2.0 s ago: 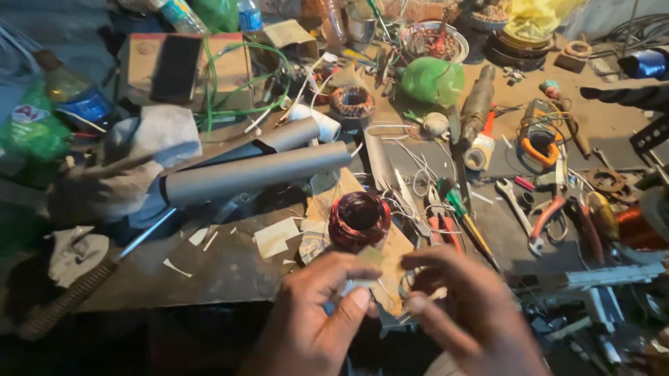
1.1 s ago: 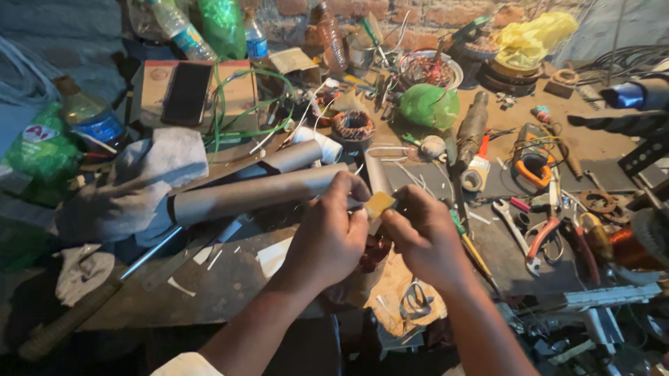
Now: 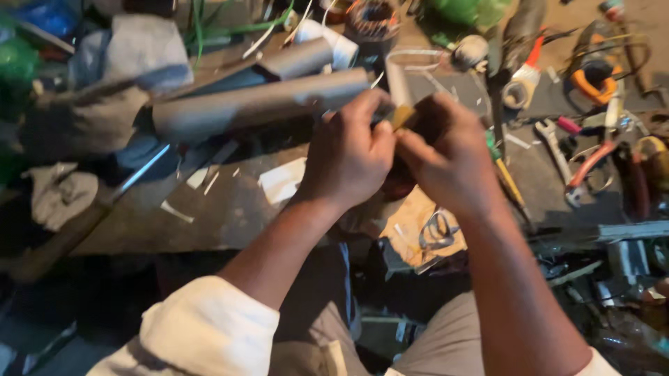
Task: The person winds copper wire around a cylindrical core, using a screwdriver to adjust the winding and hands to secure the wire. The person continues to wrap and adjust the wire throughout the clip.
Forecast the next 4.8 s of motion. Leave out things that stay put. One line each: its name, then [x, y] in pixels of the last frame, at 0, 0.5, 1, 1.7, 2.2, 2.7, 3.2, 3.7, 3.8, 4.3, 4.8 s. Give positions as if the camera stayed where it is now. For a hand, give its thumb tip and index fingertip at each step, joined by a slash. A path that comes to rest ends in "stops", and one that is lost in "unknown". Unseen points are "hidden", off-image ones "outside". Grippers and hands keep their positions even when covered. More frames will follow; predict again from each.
small yellow and white insulation paper piece: [401, 116] [398, 128] [398, 125] [398, 121] [399, 128] [398, 134] [401, 132] [435, 146] [442, 124] [426, 133] [423, 149]
large metal scissors: [439, 221] [439, 221] [439, 221] [439, 221] [439, 221] [439, 221] [439, 221] [439, 221] [439, 221] [454, 191] [479, 194]
left hand: [381, 124]/[389, 109] [379, 132]/[385, 121] [385, 132]/[377, 144] [380, 127]/[387, 113] [380, 121]/[392, 118] [382, 122]/[396, 123] [394, 135]/[399, 129] [435, 141]/[448, 120] [430, 128]/[429, 125] [415, 138]/[428, 139] [416, 143]/[421, 143]
right hand: [399, 135]/[410, 133] [397, 142]/[404, 137] [397, 140]/[404, 142] [398, 138]/[408, 137] [417, 136]/[408, 130] [411, 130]/[411, 130] [420, 130]/[425, 124] [456, 131]/[436, 126] [466, 145]/[449, 134] [441, 234]/[472, 163] [473, 226]/[493, 246]

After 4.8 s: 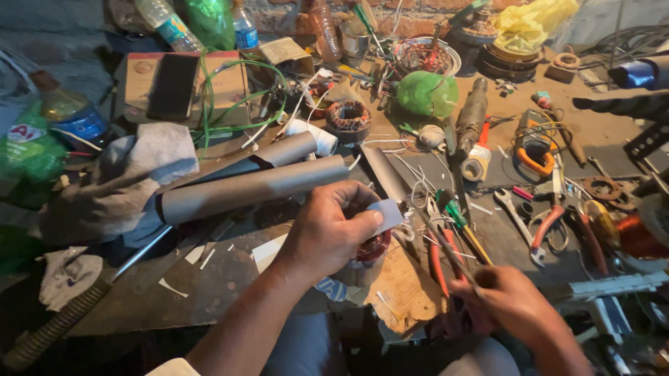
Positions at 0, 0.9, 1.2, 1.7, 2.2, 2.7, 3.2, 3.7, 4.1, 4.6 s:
stator with dark red copper windings: [370, 249] [370, 249] [370, 249] [370, 249] [370, 249] [370, 249] [365, 231] stops
small yellow and white insulation paper piece: [385, 215] [409, 214] [411, 216] [423, 209] [366, 243] [383, 284] [410, 243] [384, 193] [370, 190] [368, 192]
large metal scissors: [444, 251] [413, 258] [422, 258] [414, 256] [463, 227] [395, 241] stops
left hand: [378, 210]/[383, 211] [403, 209]/[403, 214] [397, 208]/[400, 214] [399, 204]/[405, 209] [352, 228]/[360, 218] [361, 295]/[363, 266] [348, 216]/[349, 186] [349, 221]/[355, 200] [349, 222]/[352, 208] [358, 223]/[355, 207]
right hand: [446, 281]/[469, 300] [430, 347]/[404, 313] [437, 340]/[411, 308] [428, 343]/[408, 308] [460, 261]/[493, 263] [417, 297]/[410, 275] [424, 253]/[416, 236] [393, 199]/[394, 190] [386, 194]/[384, 187] [383, 192]/[383, 187]

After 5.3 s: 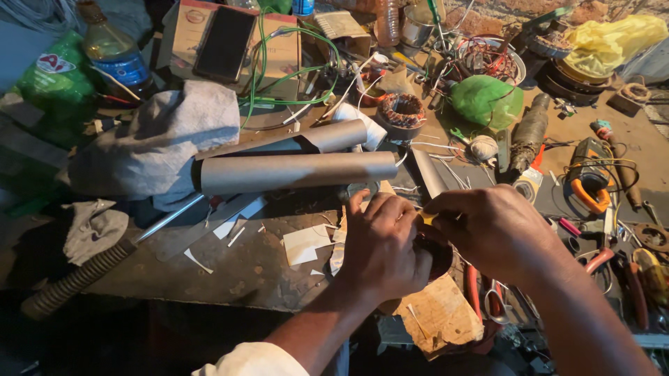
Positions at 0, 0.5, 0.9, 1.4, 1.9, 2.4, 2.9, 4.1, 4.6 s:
stator with dark red copper windings: [433, 254] [430, 249] [434, 250] [436, 254] [435, 256] [414, 252] [431, 249] [444, 248] [451, 250]
small yellow and white insulation paper piece: [426, 216] [424, 216] [425, 216] [425, 217] [436, 209] [446, 201] [471, 240] [455, 300] [473, 300]
left hand: [418, 245]/[416, 217] [423, 245]/[425, 214] [422, 249]/[416, 229] [423, 250]/[422, 221] [428, 247]/[427, 223] [416, 306]/[387, 259] [424, 265]/[399, 227] [444, 282]/[453, 210] [456, 288]/[430, 211]
right hand: [423, 226]/[426, 210] [424, 220]/[419, 206] [420, 214]/[417, 202] [421, 224]/[419, 212] [426, 230]/[426, 219] [462, 195]/[455, 189] [484, 246]/[474, 238] [465, 310]/[459, 281] [492, 321]/[484, 293]

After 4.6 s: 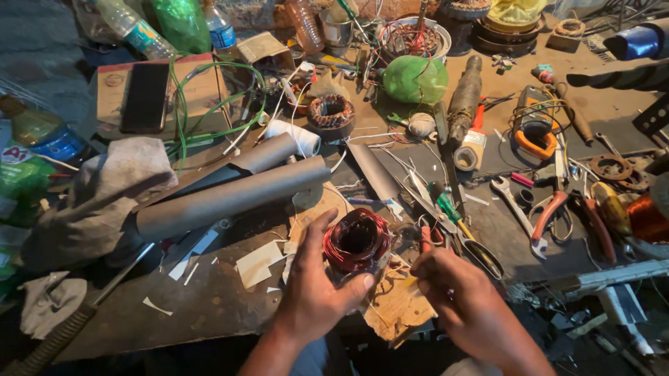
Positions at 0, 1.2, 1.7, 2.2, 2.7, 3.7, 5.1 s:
stator with dark red copper windings: [356, 242] [364, 236] [363, 231] [370, 241] [371, 236] [362, 236] [357, 236]
small yellow and white insulation paper piece: [413, 282] hidden hidden [430, 257] [415, 279] [415, 290] [369, 211]
left hand: [369, 277]/[335, 209] [361, 272]/[362, 244] [367, 262]/[365, 247] [370, 269]/[365, 235] [381, 258]/[368, 232] [357, 287]/[362, 257] [359, 294]/[346, 247]
right hand: [435, 298]/[420, 273] [378, 272]/[381, 260] [375, 264]/[383, 253] [419, 269]/[421, 268] [407, 297]/[408, 292] [406, 308]/[411, 293] [373, 262]/[370, 221]

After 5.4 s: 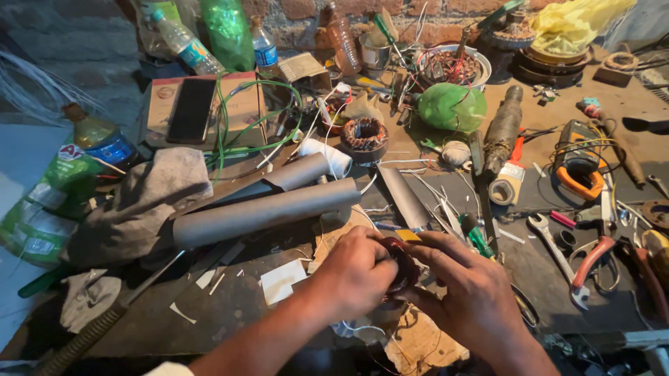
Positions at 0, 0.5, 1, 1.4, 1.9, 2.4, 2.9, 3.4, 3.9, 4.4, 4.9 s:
small yellow and white insulation paper piece: [408, 236] [411, 232] [417, 229] [419, 241] [421, 244] [419, 240] [413, 242] [472, 294] [454, 325] [434, 313] [417, 296]
left hand: [395, 268]/[389, 274] [391, 266]/[381, 265] [388, 266]/[380, 265] [389, 259]/[384, 254] [385, 292]/[370, 242] [386, 295]/[375, 249] [385, 297]/[377, 247] [386, 299]/[375, 250] [385, 298]/[374, 251] [382, 302]/[373, 251] [383, 301]/[370, 247]
right hand: [400, 295]/[409, 245] [408, 296]/[410, 245] [411, 294]/[414, 244] [414, 291]/[421, 251] [399, 302]/[421, 251] [402, 291]/[418, 252] [408, 294]/[418, 247] [483, 307]/[486, 282] [479, 355]/[467, 324] [438, 318]/[431, 303] [434, 301]/[423, 283]

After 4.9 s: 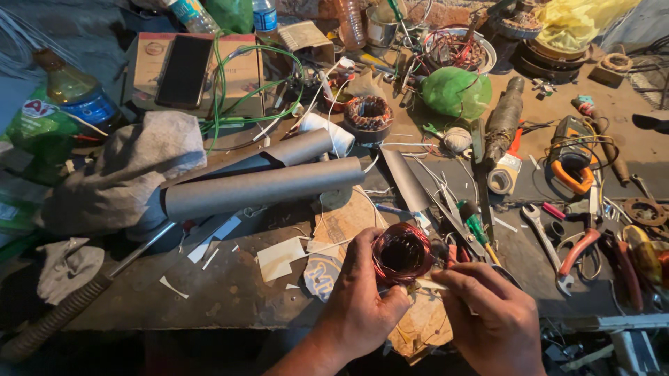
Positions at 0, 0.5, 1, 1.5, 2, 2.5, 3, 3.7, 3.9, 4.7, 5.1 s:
stator with dark red copper windings: [402, 256] [403, 256] [400, 256] [404, 255] [403, 256] [384, 260] [395, 264] [399, 262] [403, 265] [421, 263] [414, 267]
small yellow and white insulation paper piece: [430, 284] [409, 282] hidden hidden hidden hidden hidden hidden hidden hidden hidden
left hand: [398, 289]/[384, 234] [397, 289]/[383, 234] [393, 285]/[385, 234] [380, 290]/[386, 232] [356, 238]/[382, 222] [384, 326]/[357, 270] [372, 325]/[353, 249] [362, 310]/[359, 288] [407, 225]/[390, 201] [409, 240]/[424, 216] [420, 230]/[425, 227]
right hand: [447, 289]/[438, 272] [423, 288]/[428, 278] [409, 297]/[405, 280] [404, 303]/[392, 283] [399, 339]/[424, 296] [468, 272]/[416, 255] [402, 324]/[434, 288] [446, 263]/[448, 245] [432, 249]/[430, 236] [450, 255]/[445, 236] [445, 252]/[439, 236]

